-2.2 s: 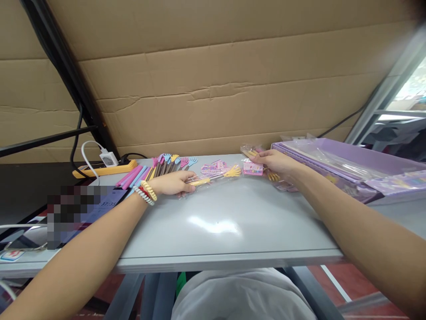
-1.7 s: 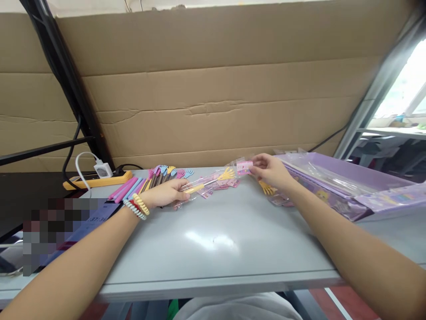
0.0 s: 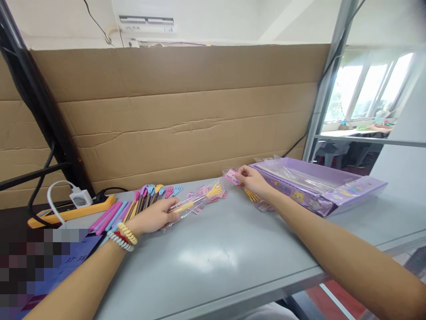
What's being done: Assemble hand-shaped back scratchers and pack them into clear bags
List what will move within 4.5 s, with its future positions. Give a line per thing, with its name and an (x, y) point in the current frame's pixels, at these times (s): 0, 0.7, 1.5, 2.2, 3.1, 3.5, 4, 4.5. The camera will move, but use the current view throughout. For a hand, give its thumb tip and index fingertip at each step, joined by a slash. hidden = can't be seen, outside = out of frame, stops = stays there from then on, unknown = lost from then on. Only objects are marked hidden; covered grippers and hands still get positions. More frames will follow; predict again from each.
small pink label card: (232, 177) (237, 165) (224, 183) (233, 175) (235, 176) (232, 178) (232, 180) (232, 182)
right hand: (233, 176)/(239, 177) (241, 162)/(243, 164) (224, 184)/(227, 184) (233, 177)/(240, 184) (234, 174)/(241, 171) (232, 177)/(238, 171) (230, 176)/(232, 177) (234, 177)/(227, 172)

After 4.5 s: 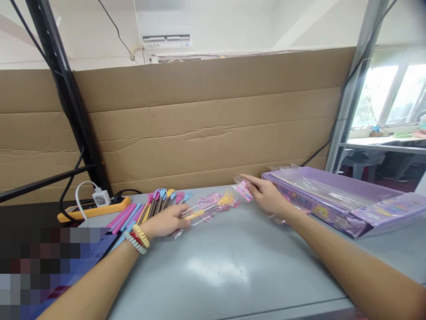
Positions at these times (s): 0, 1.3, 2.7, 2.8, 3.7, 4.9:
small pink label card: (244, 190) (241, 197) (241, 195) (240, 196) (240, 204) (243, 204)
right hand: (247, 185)/(239, 180) (239, 190)/(243, 192) (242, 194)/(239, 194) (241, 195)/(237, 195) (241, 206)/(238, 201) (247, 208)/(235, 200)

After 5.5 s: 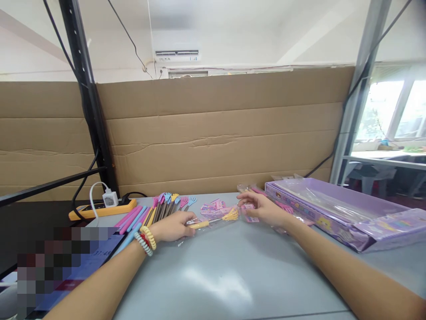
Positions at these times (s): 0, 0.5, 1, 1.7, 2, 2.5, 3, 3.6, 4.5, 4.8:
small pink label card: (249, 212) (246, 216) (246, 212) (245, 210) (244, 208) (240, 208) (239, 207) (240, 204) (240, 208) (242, 209)
right hand: (243, 212)/(236, 200) (245, 214)/(232, 199) (245, 221)/(233, 194) (244, 220)/(233, 196) (242, 216)/(233, 197) (243, 212)/(233, 203) (242, 206)/(244, 212) (245, 203)/(247, 206) (246, 210)/(250, 210) (246, 210)/(252, 210)

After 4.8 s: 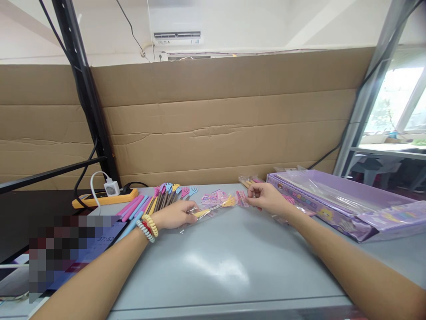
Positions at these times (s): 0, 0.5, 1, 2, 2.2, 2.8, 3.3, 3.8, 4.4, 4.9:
small pink label card: (242, 199) (244, 194) (246, 196) (246, 197) (245, 199) (242, 197) (239, 191) (242, 189) (251, 183) (252, 182)
left hand: (198, 220)/(196, 218) (200, 218)/(195, 217) (200, 218)/(195, 218) (199, 219)/(197, 218) (199, 218)/(196, 218) (199, 214)/(200, 213) (204, 212)/(205, 216) (207, 212)/(205, 219) (202, 209)/(198, 215) (207, 205)/(200, 215)
right hand: (246, 201)/(253, 201) (251, 196)/(253, 194) (251, 197)/(252, 194) (250, 200)/(250, 196) (251, 202)/(251, 198) (240, 199)/(246, 200) (233, 196)/(232, 199) (234, 197)/(237, 183) (241, 185)/(247, 191) (242, 183)/(248, 189)

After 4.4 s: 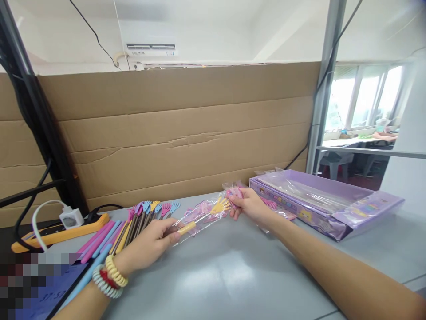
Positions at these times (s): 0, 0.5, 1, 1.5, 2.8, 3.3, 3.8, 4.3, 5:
yellow back scratcher in clear bag: (203, 219) (206, 218) (223, 215) (249, 207) stops
small pink label card: (234, 195) (235, 194) (253, 214) (270, 234) (275, 222) stops
left hand: (183, 233)/(180, 239) (188, 228)/(182, 240) (207, 201)/(194, 213) (248, 175)/(242, 175) (212, 186)/(212, 185) (191, 221)/(189, 215) (175, 213)/(174, 212) (159, 215)/(151, 215) (159, 216)/(154, 220)
right hand: (224, 198)/(230, 202) (224, 195)/(231, 201) (226, 228)/(215, 196) (254, 193)/(248, 191) (219, 241)/(215, 230) (203, 222)/(203, 206) (204, 222)/(206, 211) stops

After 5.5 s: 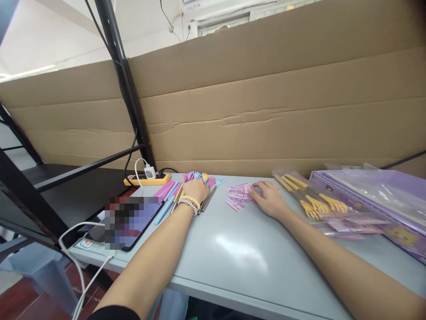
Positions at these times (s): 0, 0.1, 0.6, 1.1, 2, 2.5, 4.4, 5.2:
metal rod with yellow hand-shaped head: (201, 186) (201, 185) (201, 185) (212, 189) (237, 200) (243, 197) (243, 213) (243, 213)
right hand: (250, 189)/(250, 189) (252, 187)/(253, 190) (258, 188)/(263, 195) (242, 205)/(253, 210) (241, 220)/(242, 218) (242, 214)/(243, 216) (247, 215)/(242, 209) (246, 216)/(239, 209)

